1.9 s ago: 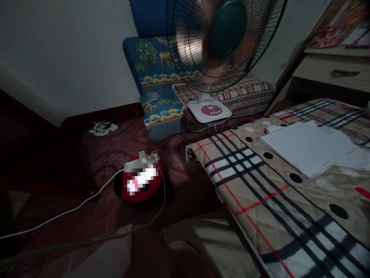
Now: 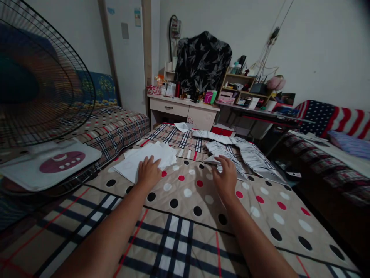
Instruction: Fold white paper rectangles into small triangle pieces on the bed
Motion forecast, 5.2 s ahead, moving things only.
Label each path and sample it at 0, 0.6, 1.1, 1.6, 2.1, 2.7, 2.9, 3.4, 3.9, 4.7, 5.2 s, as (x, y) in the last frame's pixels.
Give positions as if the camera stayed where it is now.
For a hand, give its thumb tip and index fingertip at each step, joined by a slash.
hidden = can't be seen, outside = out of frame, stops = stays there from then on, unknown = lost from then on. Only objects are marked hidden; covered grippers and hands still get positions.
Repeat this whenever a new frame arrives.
small folded white paper piece: hidden (208, 159) (195, 183) (195, 188) (191, 184) (189, 180) (191, 185) (191, 181) (200, 179) stops
left hand: (157, 169)/(160, 159) (182, 177)/(186, 165) (192, 187)/(196, 180) (193, 187)/(195, 181) (192, 182)/(187, 183) (194, 186)/(189, 184) (194, 187)/(190, 186) (193, 175)/(188, 179) (202, 173)/(199, 178) (200, 176)/(202, 178) (199, 174)/(201, 174)
right hand: (214, 167)/(213, 159) (211, 163)/(209, 163) (193, 185)/(193, 186) (195, 184)/(197, 189) (198, 178)/(196, 189) (193, 181)/(195, 185) (192, 182)/(194, 189) (193, 179)/(194, 192) (199, 178)/(200, 178) (203, 178)/(203, 178) (204, 177)/(204, 178)

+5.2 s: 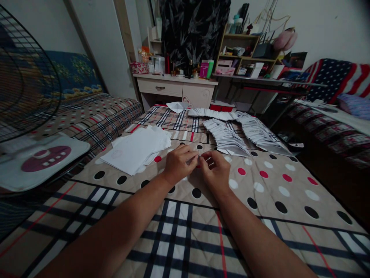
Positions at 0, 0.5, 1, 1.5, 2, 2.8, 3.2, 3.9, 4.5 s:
left hand: (196, 156)/(199, 155) (191, 155)/(195, 154) (196, 168)/(195, 165) (194, 164)/(188, 161) (197, 169)/(194, 161) (195, 160)/(193, 162) (195, 160)/(195, 162) (195, 157)/(189, 161) (204, 163)/(197, 165)
right hand: (202, 158)/(202, 158) (208, 159)/(207, 160) (210, 156)/(213, 158) (212, 159)/(210, 157) (210, 161)/(210, 161) (197, 161)/(199, 156) (197, 162)/(198, 161) (199, 161)/(199, 164) (202, 157)/(203, 162)

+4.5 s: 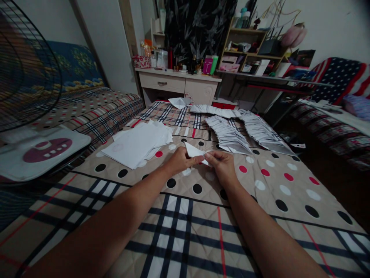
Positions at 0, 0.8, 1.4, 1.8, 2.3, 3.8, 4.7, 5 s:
small folded white paper piece: (196, 153) (203, 151) (201, 152) (197, 149) (198, 148) (234, 149) (237, 142) (237, 142)
left hand: (206, 159)/(198, 161) (207, 149)/(204, 159) (196, 144)/(192, 159) (189, 140)/(192, 154) (192, 145)/(194, 151) (202, 161)/(203, 156) (200, 159)/(203, 157) (166, 138)/(163, 130)
right hand: (204, 154)/(204, 159) (207, 149)/(205, 163) (212, 147)/(211, 162) (209, 149)/(206, 155) (207, 150)/(203, 149) (240, 150)/(238, 146) (223, 148)/(231, 142) (229, 148)/(229, 148)

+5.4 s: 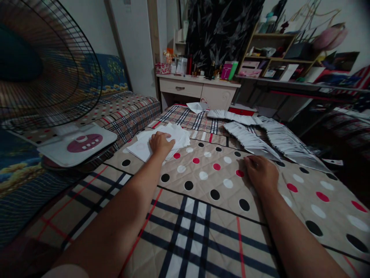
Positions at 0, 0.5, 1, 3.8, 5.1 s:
white paper sheet: (149, 145) (149, 145) (150, 142) (202, 163) (197, 158)
left hand: (175, 140)/(170, 137) (177, 142)/(173, 139) (170, 140)/(167, 136) (211, 155)/(208, 155) (223, 171)/(211, 171)
right hand: (246, 158)/(245, 159) (246, 159)/(244, 159) (246, 159)/(244, 160) (220, 158)/(221, 161) (222, 158)/(219, 168)

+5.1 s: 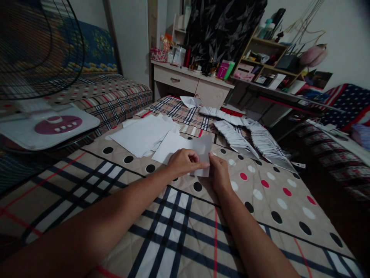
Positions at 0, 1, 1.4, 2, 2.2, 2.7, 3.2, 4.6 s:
white paper sheet: (184, 151) (184, 150) (184, 150) (187, 151) (191, 152) (185, 148) (186, 148) (184, 140)
white paper sheet with torn edge: hidden hidden hidden hidden hidden (207, 150) (205, 150) (177, 47)
left hand: (208, 165)/(197, 165) (207, 162)/(196, 166) (207, 174)/(199, 159) (207, 178)/(208, 162) (206, 177)/(208, 165) (204, 163)/(203, 159) (205, 162)/(199, 162) (187, 145)/(184, 147)
right hand: (209, 153)/(205, 162) (209, 154)/(206, 166) (210, 154)/(209, 162) (211, 153)/(212, 161) (216, 151)/(216, 161) (209, 153)/(206, 156) (202, 157)/(206, 156) (183, 68)/(182, 79)

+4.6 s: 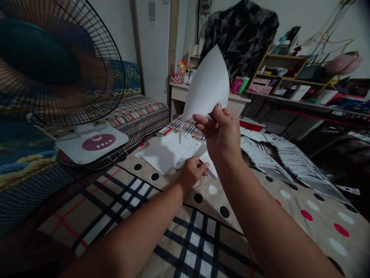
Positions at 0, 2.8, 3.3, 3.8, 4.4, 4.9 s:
white paper sheet: (206, 159) (214, 158) (216, 159) (264, 206) (253, 211) (257, 184)
left hand: (209, 164)/(207, 166) (210, 170)/(208, 171) (211, 164)/(208, 170) (232, 208)/(233, 214) (218, 202)/(224, 208) (234, 200)/(251, 195)

